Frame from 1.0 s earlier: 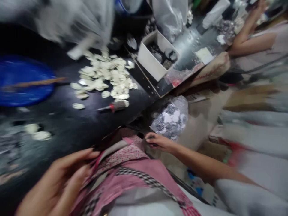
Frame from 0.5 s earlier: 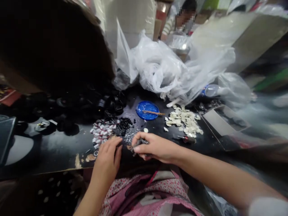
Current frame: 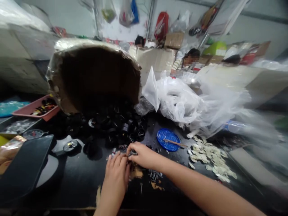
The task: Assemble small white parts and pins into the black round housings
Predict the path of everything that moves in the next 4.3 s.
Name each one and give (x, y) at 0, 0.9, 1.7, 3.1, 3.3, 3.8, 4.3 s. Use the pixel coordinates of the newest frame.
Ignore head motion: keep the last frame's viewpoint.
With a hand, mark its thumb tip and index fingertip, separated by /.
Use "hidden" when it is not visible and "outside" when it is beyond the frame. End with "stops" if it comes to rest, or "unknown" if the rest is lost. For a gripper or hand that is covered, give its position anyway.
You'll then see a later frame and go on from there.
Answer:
small red-handled screwdriver: hidden hidden (220, 183) (153, 175) (154, 182) (145, 168) (138, 158)
black round housing: hidden hidden hidden (141, 177) (137, 184) (121, 176) (124, 179)
left hand: (128, 165)/(130, 158) (140, 189)/(126, 158) (142, 171)/(131, 148) (139, 187)/(135, 168) (130, 187)/(129, 175) (122, 176)/(120, 170) (123, 179)/(122, 171)
right hand: (131, 159)/(128, 157) (180, 164)/(174, 162) (224, 186)/(211, 176) (147, 182)/(143, 173) (146, 184)/(141, 176) (134, 162)/(135, 161) (135, 162)/(136, 162)

